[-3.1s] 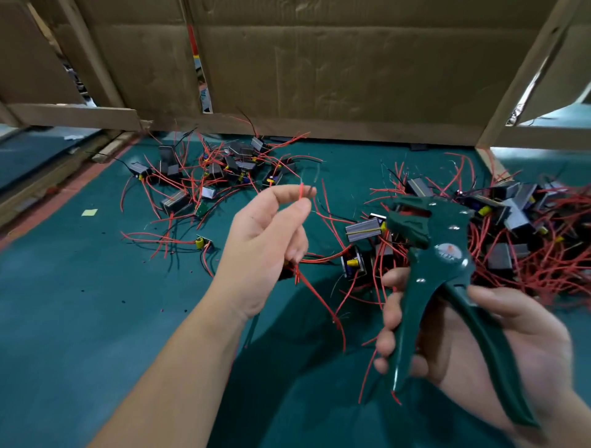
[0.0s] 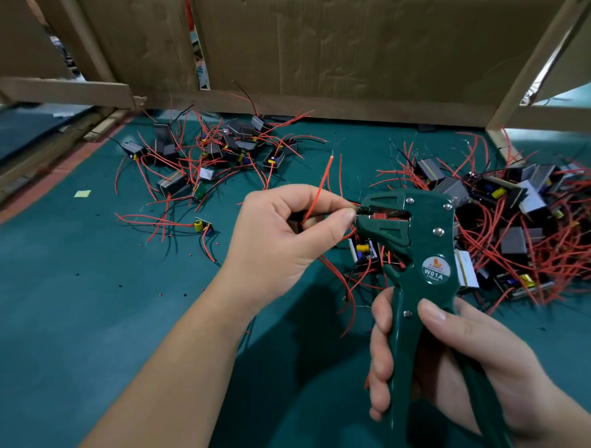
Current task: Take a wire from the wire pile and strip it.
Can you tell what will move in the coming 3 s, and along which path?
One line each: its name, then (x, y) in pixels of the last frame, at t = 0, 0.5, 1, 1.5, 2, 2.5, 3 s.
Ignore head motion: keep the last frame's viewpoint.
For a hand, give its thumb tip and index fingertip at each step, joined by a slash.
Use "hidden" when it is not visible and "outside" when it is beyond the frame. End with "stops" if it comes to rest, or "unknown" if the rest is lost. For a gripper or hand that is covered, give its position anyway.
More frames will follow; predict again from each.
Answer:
small gray module with red wires: (298, 221) (316, 262) hidden hidden hidden hidden hidden
left hand: (351, 214)/(354, 214) (355, 215)/(366, 240) unknown

